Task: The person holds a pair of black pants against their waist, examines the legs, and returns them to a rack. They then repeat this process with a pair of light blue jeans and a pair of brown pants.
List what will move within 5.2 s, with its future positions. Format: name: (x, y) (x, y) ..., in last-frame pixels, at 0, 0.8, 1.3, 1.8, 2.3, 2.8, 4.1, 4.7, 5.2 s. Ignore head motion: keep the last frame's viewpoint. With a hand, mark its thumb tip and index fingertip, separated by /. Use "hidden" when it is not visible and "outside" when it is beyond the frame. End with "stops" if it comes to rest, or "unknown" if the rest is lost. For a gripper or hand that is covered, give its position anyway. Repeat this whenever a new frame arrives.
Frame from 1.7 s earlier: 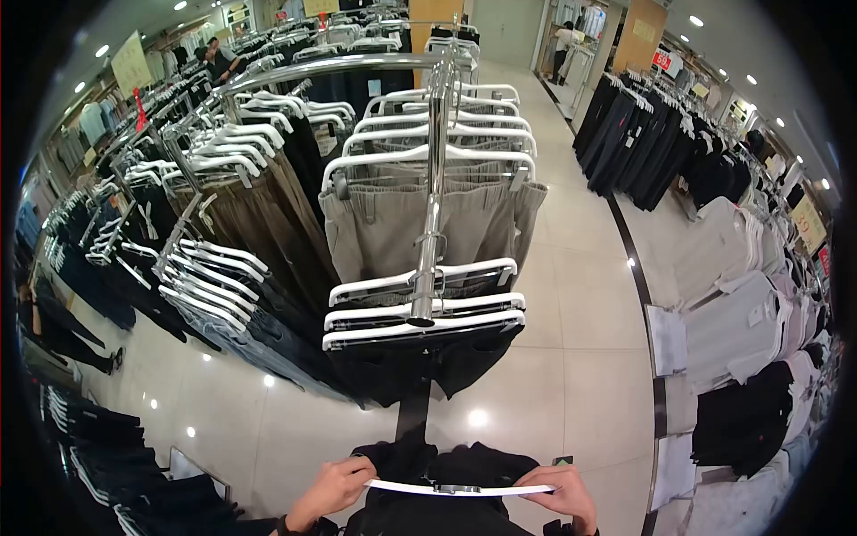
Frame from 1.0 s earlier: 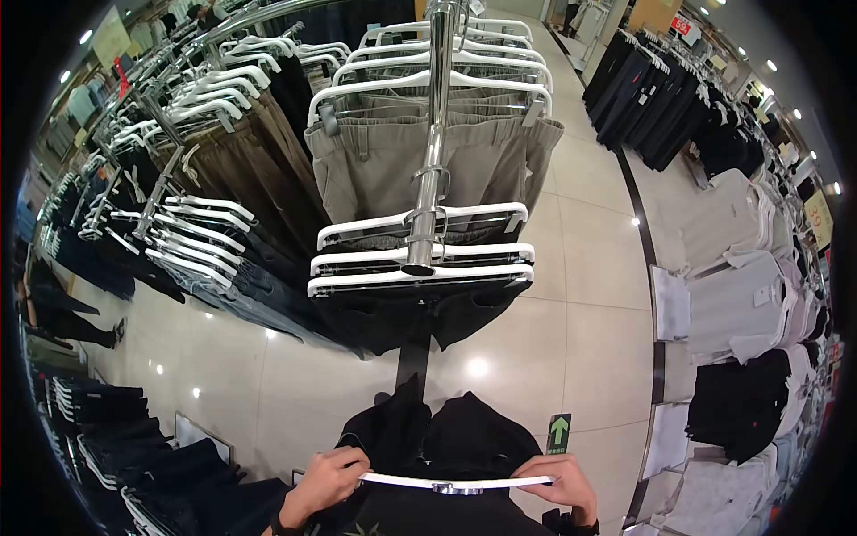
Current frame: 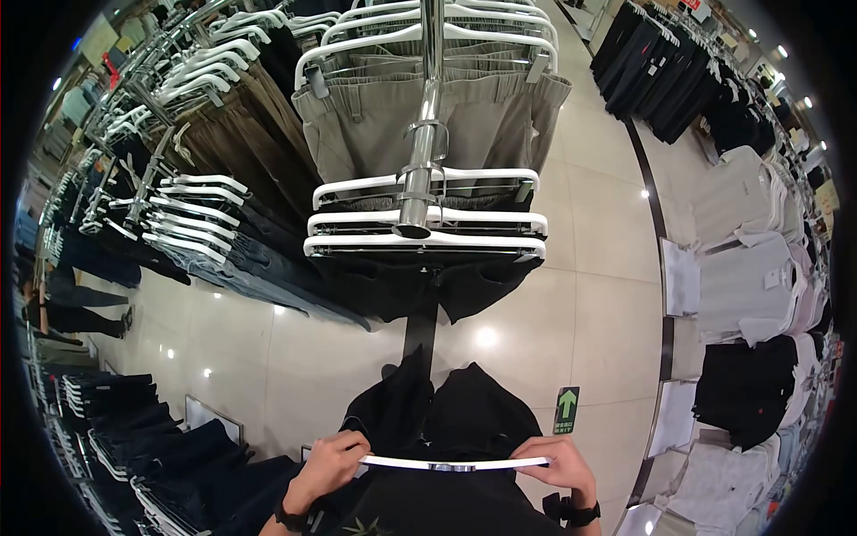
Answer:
black pants on a white clip hanger: (449, 426) (450, 421) (451, 433) (496, 424) (492, 400) (486, 408) (372, 334) (381, 318) (387, 308)
left hand: (363, 456)/(364, 455) (357, 444)/(360, 442) (364, 438)/(358, 426) (414, 446)/(407, 436) (410, 482)/(407, 473) (437, 508)/(433, 497) (336, 429)/(338, 428) (331, 411)/(332, 412) (342, 303)/(326, 280)
right hand: (518, 467)/(515, 460) (517, 453)/(513, 446) (540, 420)/(537, 413) (581, 369)/(579, 361) (498, 478)/(475, 432) (437, 463)/(428, 442) (406, 270)/(446, 271) (411, 267)/(442, 267) (427, 268)/(449, 254)

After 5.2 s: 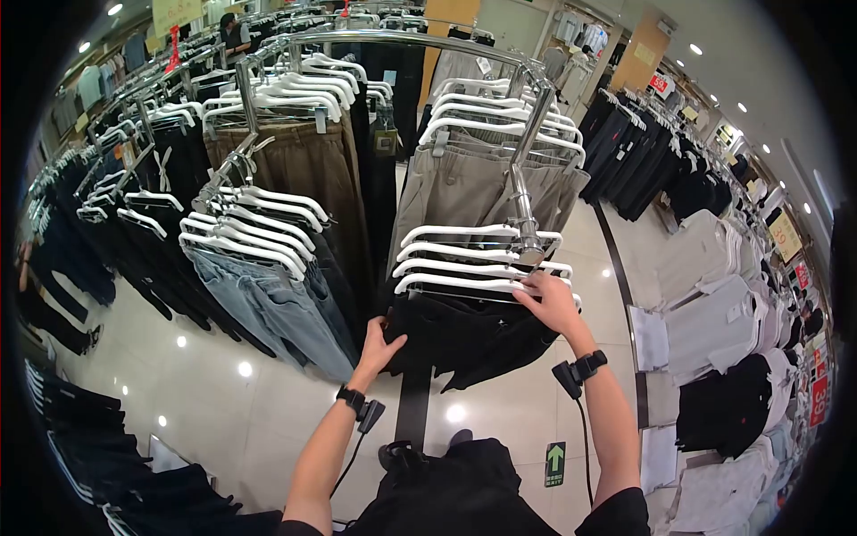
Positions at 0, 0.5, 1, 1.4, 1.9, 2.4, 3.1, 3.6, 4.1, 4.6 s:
black pants on a white clip hanger: (462, 335) (460, 340) (455, 346) (444, 341) (441, 339) (448, 343) (454, 345) (450, 346) (442, 355) (437, 357)
left hand: (404, 338)/(385, 317) (400, 361)/(392, 360) (440, 365)/(443, 368) (407, 341)/(412, 345) (410, 405)/(396, 387) (421, 415)/(412, 405) (428, 391)/(432, 389) (421, 371)/(429, 370) (442, 443)/(405, 401) (386, 424)/(381, 415)
right hand: (516, 292)/(526, 285) (489, 408)/(489, 401) (442, 427)/(448, 407) (434, 416)/(427, 416) (458, 405)/(448, 398) (478, 402)/(464, 394) (498, 390)/(481, 388) (454, 435)/(445, 415) (470, 397)/(449, 389) (484, 386)/(463, 381)

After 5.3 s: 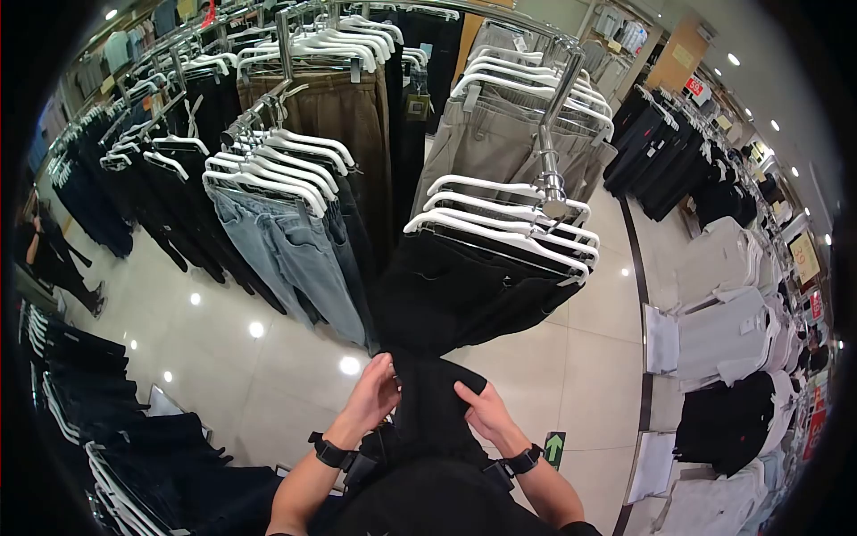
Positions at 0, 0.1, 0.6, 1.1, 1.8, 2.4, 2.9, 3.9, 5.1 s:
left hand: (393, 360)/(399, 361) (403, 381)/(406, 371) (437, 410)/(424, 373) (406, 373)/(410, 363) (412, 371)/(404, 374) (418, 367)/(421, 369) (414, 350)/(422, 363) (419, 359)/(423, 360) (396, 344)/(406, 351)
right hand: (457, 384)/(446, 375) (459, 377)/(449, 369) (449, 357)/(440, 364) (453, 360)/(440, 379) (450, 376)/(449, 378) (462, 366)/(447, 380) (463, 377)/(460, 389) (446, 384)/(446, 398) (462, 373)/(442, 370)

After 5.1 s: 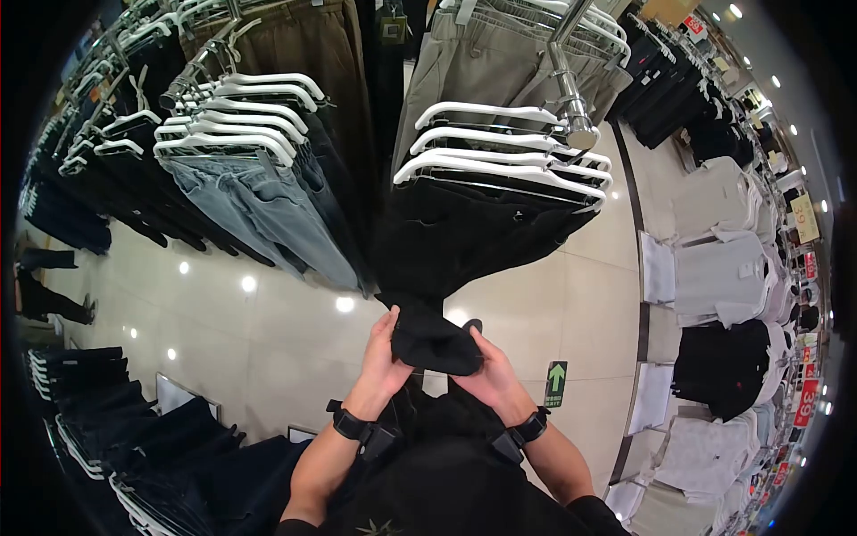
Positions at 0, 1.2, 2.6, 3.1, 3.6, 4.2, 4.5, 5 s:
black pants on a white clip hanger: (449, 252) (486, 243) (458, 242) (484, 237) (502, 246) (520, 254) (517, 255) (539, 246)
left hand: (395, 306)/(409, 312) (452, 330)/(444, 341) (419, 329)/(416, 333) (470, 326)/(450, 323) (497, 309)/(486, 304) (526, 283)/(516, 270) (525, 265)/(519, 258) (506, 274)/(489, 274)
right hand: (474, 330)/(451, 329) (511, 319)/(515, 314) (520, 264)/(522, 261) (516, 273)/(510, 286) (525, 280)/(514, 282) (528, 338)/(506, 309) (522, 339)/(514, 333) (572, 296)/(561, 302)

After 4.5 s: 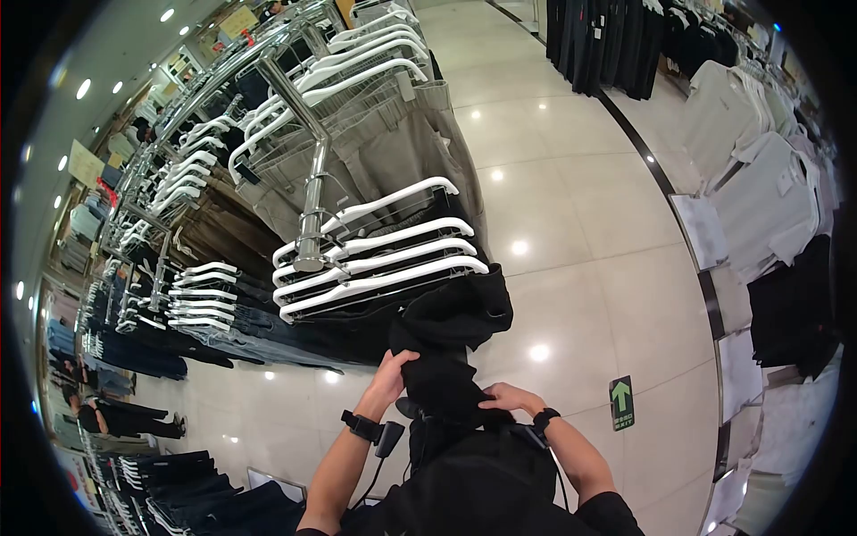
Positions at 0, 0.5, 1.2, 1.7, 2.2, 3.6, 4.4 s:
black pants on a white clip hanger: (435, 332) (424, 329) (371, 371) (359, 384) (349, 393) (376, 357) (389, 355)
left hand: (415, 352)/(416, 344) (400, 365)/(400, 363) (361, 449)/(363, 426) (330, 439)/(345, 428) (333, 484)/(331, 479) (382, 441)/(380, 441) (398, 445)/(402, 446)
right hand: (479, 407)/(479, 400) (458, 376)/(454, 382) (395, 393)/(379, 382) (408, 469)/(400, 447) (387, 485)/(392, 480) (405, 437)/(406, 439) (429, 436)/(414, 436)

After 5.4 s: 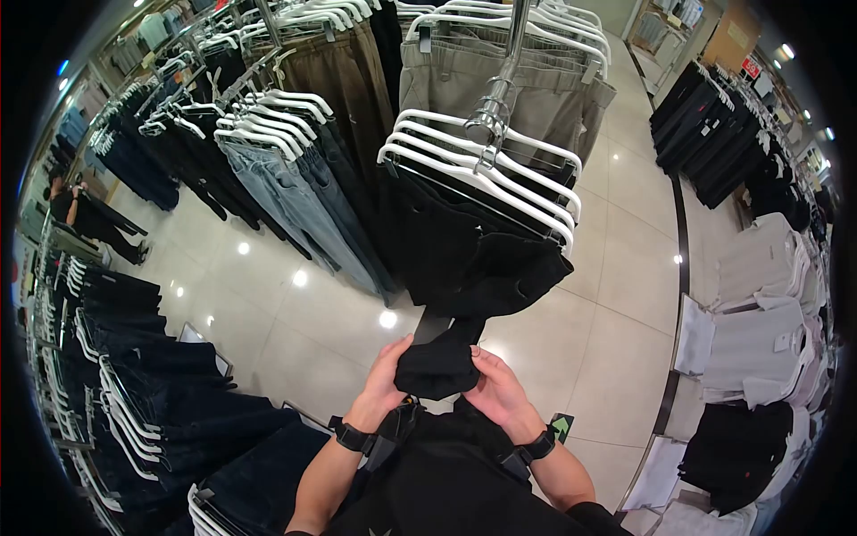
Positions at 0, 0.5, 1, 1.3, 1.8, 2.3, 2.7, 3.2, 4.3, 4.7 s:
left hand: (409, 336)/(417, 340) (410, 336)/(409, 341) (453, 381)/(447, 356) (446, 375)/(445, 364) (442, 369)/(436, 371) (448, 366)/(439, 361) (449, 365)/(443, 364) (435, 355)/(432, 360) (462, 375)/(451, 371) (453, 368)/(446, 369)
right hand: (475, 355)/(466, 350) (462, 367)/(452, 359) (464, 371)/(454, 357) (465, 378)/(457, 363) (466, 373)/(458, 362) (463, 373)/(454, 363) (463, 373)/(457, 368) (462, 368)/(456, 363) (476, 362)/(466, 366) (474, 366)/(466, 367)

